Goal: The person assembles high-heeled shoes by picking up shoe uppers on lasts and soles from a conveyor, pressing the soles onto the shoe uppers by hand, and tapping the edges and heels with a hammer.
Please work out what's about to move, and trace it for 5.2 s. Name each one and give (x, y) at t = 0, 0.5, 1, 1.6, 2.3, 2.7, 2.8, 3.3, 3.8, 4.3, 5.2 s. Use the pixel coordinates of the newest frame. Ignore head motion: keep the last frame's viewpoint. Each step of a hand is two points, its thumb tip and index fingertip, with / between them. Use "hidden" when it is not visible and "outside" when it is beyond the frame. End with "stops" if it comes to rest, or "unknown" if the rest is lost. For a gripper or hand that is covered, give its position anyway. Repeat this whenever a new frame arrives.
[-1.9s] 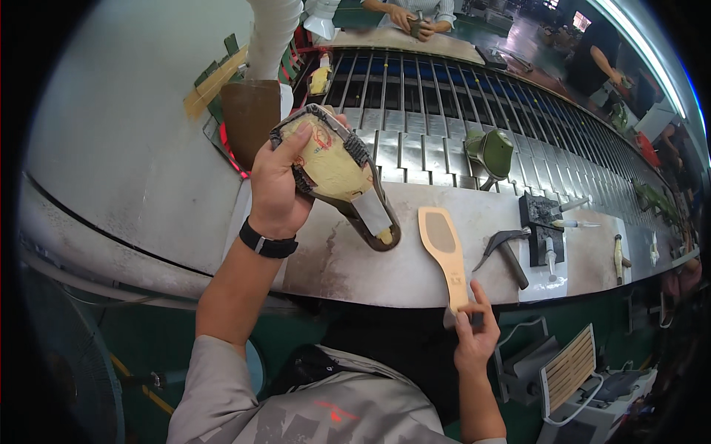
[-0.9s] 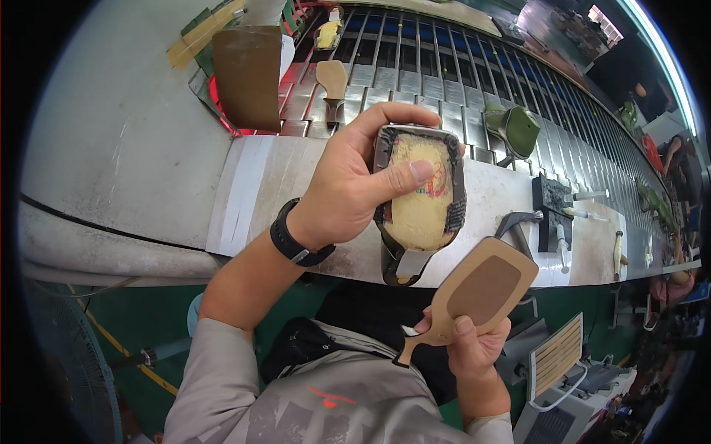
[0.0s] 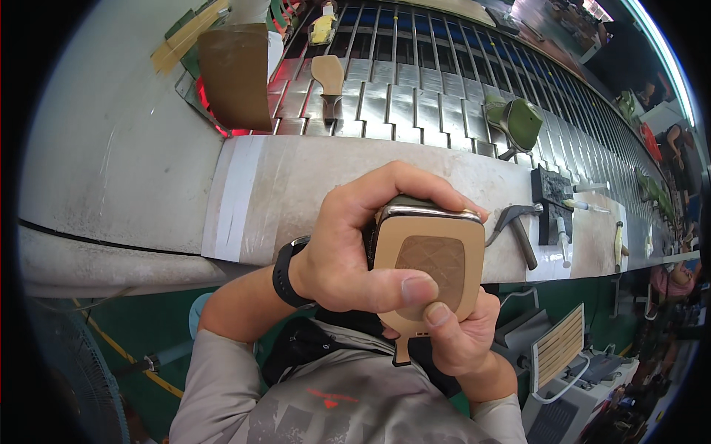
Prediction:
green shoe upper on last: (417, 210) (412, 209) (383, 253) (407, 226) (351, 238) (372, 249) (366, 243) (368, 242) (441, 243) (399, 227) (354, 218)
tan sole with metallic heel: (425, 277) (421, 280) (437, 274) (468, 226) (385, 298) (350, 302) (340, 284) (331, 268) (411, 286) (381, 239) (364, 238)
left hand: (424, 306)/(451, 199) (429, 279)/(446, 199) (408, 209)/(457, 188) (444, 164)/(471, 124) (403, 262)/(380, 229) (360, 236)/(325, 214) (354, 218)/(317, 194) (359, 229)/(331, 159) (405, 168)/(436, 167) (336, 126)/(375, 157) (334, 148)/(396, 189)
right hand: (434, 308)/(400, 297) (421, 304)/(395, 300) (446, 291)/(415, 286) (486, 220)/(449, 217) (367, 321)/(365, 322) (331, 324)/(342, 319) (337, 317)/(348, 312) (344, 300)/(359, 309) (443, 280)/(463, 180) (429, 301)/(437, 281) (388, 242)/(384, 207)

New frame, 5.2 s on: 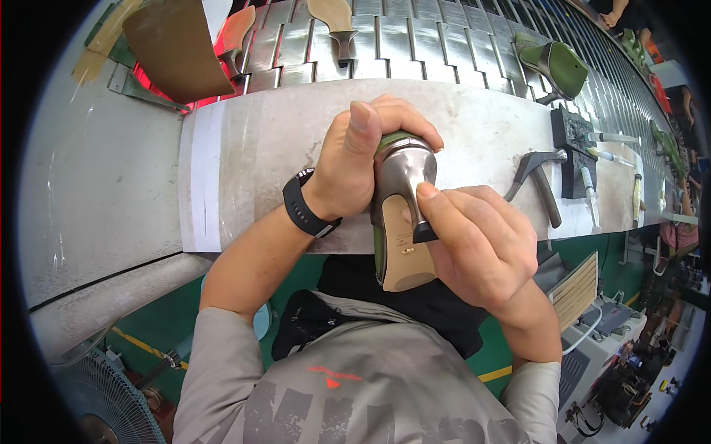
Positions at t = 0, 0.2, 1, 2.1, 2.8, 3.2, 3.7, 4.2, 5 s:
green shoe upper on last: (389, 200) (386, 201) (385, 210) (420, 220) (424, 227) (426, 221) (429, 216) (414, 187) (415, 183)
tan sole with metallic heel: (405, 228) (403, 228) (403, 224) (451, 219) (453, 230) (458, 221) (462, 224) (411, 228) (420, 222)
left hand: (354, 105)/(434, 149) (347, 112)/(430, 150) (402, 94)/(421, 111) (460, 95)/(463, 116) (470, 92)/(468, 106) (456, 89)/(462, 111) (474, 142)/(459, 102) (393, 254)/(379, 189) (398, 225)/(392, 193)
right hand: (433, 224)/(434, 186) (432, 225)/(430, 185) (437, 183)/(452, 145) (443, 180)/(436, 161) (439, 181)/(439, 172) (452, 169)/(450, 153) (443, 179)/(443, 147) (425, 227)/(437, 163) (434, 217)/(438, 174)

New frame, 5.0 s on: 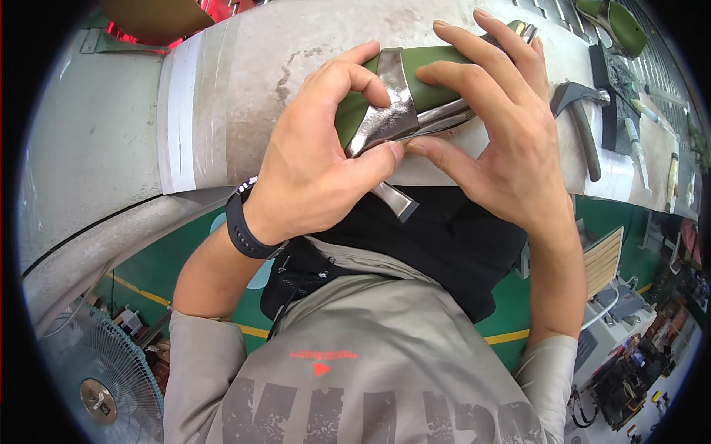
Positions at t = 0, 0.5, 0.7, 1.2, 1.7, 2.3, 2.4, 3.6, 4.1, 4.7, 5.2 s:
green shoe upper on last: (409, 89) (418, 86) (419, 87) (428, 84) (439, 79) (470, 91) (470, 89) (462, 75) (464, 74) (450, 86) (450, 83)
tan sole with metallic heel: (417, 142) (421, 135) (423, 135) (442, 130) (471, 112) (494, 112) (493, 110) (487, 113) (479, 119) (451, 134) (420, 145)
cobbler's hammer: (579, 117) (579, 117) (579, 117) (579, 117) (578, 109) (561, 156) (558, 154) (602, 81) (521, 202) (482, 214) (474, 216)
left hand: (388, 147)/(377, 103) (396, 134)/(377, 96) (409, 131)/(387, 87) (422, 132)/(406, 44) (445, 121)/(431, 33) (455, 136)/(515, 37) (453, 136)/(516, 38) (452, 143)/(513, 38) (450, 144)/(511, 41) (444, 100)/(455, 55) (447, 95)/(456, 51)
right hand: (437, 138)/(437, 73) (449, 137)/(445, 78) (443, 135)/(444, 82) (470, 115)/(466, 41) (573, 118)/(592, 95) (566, 128)/(549, 107) (562, 130)/(546, 110) (575, 58)/(566, 46) (477, 173)/(505, 138) (435, 196)/(461, 159) (434, 180)/(450, 148)

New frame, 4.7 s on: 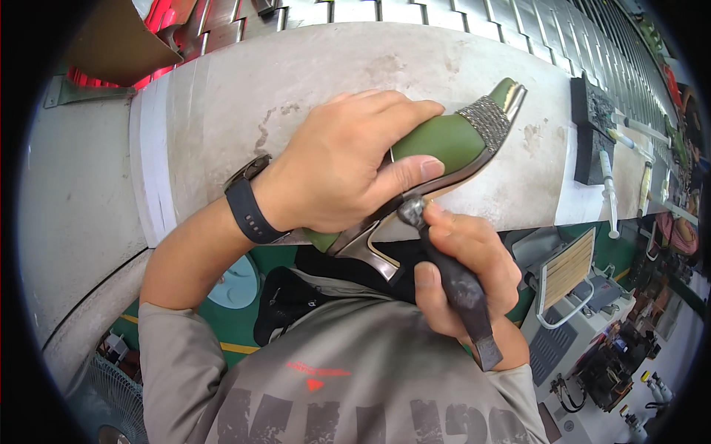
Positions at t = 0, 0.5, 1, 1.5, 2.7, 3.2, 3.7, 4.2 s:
green shoe upper on last: (428, 150) (428, 148) (460, 143) (506, 55) (410, 202) (383, 162) stops
tan sole with metallic heel: (428, 200) (398, 213) (460, 174) (548, 77) (488, 187) (429, 172) (426, 166) (432, 170)
cobbler's hammer: (455, 277) (448, 282) (560, 212) (556, 159) (564, 340) (512, 295) (509, 289) (475, 343)
left hand: (422, 166)/(434, 113) (425, 162)/(435, 110) (462, 184)/(464, 105) (519, 152)/outside (471, 290)/(525, 258) (404, 228)/(423, 212) (407, 232)/(425, 217) (412, 231)/(427, 213)
right hand: (413, 260)/(437, 232) (413, 246)/(429, 227) (536, 185)/(536, 164) (547, 117)/(536, 113) (539, 347)/(545, 308) (485, 292)/(497, 261) (471, 299)/(486, 261) (438, 337)/(451, 312)

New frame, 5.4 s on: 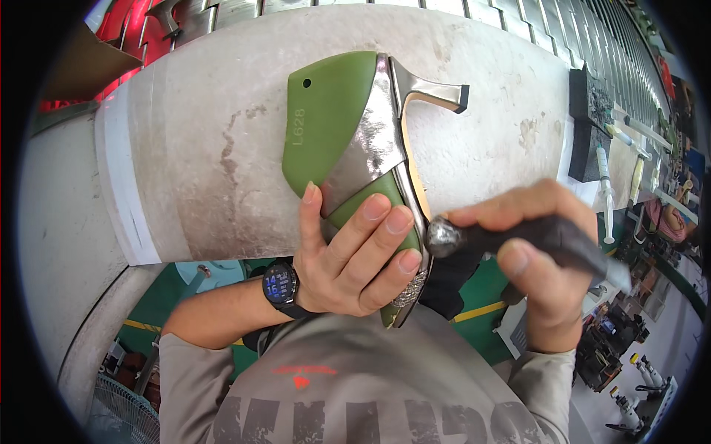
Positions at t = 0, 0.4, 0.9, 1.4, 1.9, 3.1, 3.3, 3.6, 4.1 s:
green shoe upper on last: (358, 166) (360, 163) (374, 189) (378, 191) (368, 140) (383, 298) (386, 305) (391, 309) (411, 299)
tan sole with metallic heel: (414, 172) (426, 191) (425, 198) (428, 201) (435, 252) (446, 331) (441, 330) (439, 328) hidden
cobbler's hammer: (528, 241) (509, 155) (507, 157) (519, 156) (518, 214) (534, 145) stops
left hand: (400, 257)/(416, 246) (395, 247)/(418, 234) (369, 258)/(398, 61) (370, 254)/(414, 79) (370, 250)/(486, 201) (307, 349)/(363, 184) (339, 325)/(366, 213) (353, 318)/(372, 224) (375, 248)/(374, 229)
right hand: (504, 257)/(493, 221) (487, 153)/(464, 129) (524, 97)/(481, 108) (515, 98)/(483, 125) (522, 184)/(497, 189) (389, 318)/(430, 323) (380, 324)/(433, 325) (384, 327)/(437, 322) (432, 330)/(441, 300)

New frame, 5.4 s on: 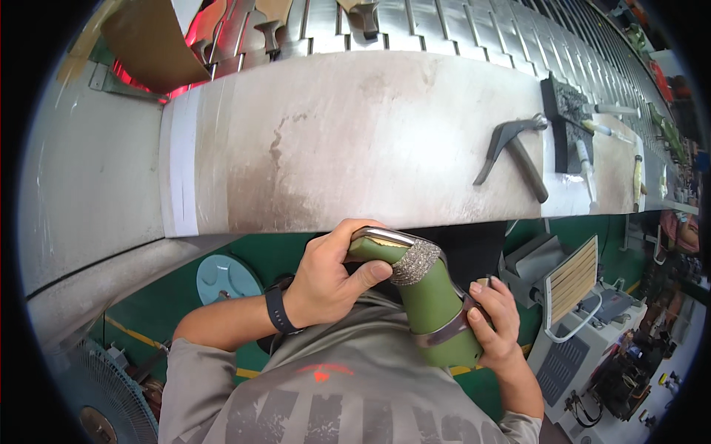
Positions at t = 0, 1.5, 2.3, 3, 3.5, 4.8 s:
green shoe upper on last: (428, 297) (503, 16) stops
tan sole with metallic heel: (467, 291) (493, 52) stops
tan sole with metallic heel: (360, 13) (408, 2) (496, 3) (405, 92) (412, 84) (431, 288)
green shoe upper on last: hidden outside outside (286, 111) (246, 102) (399, 139)
left hand: (392, 266)/(383, 228) outside (354, 8)/outside (261, 172)/(225, 136) (189, 114)/(170, 93) (411, 153)/(463, 54)
right hand: (459, 328)/(468, 308) (441, 62)/(450, 50) (480, 38)/(490, 30) (414, 104)/(410, 140) (419, 120)/(430, 121) (425, 327)/(388, 308)

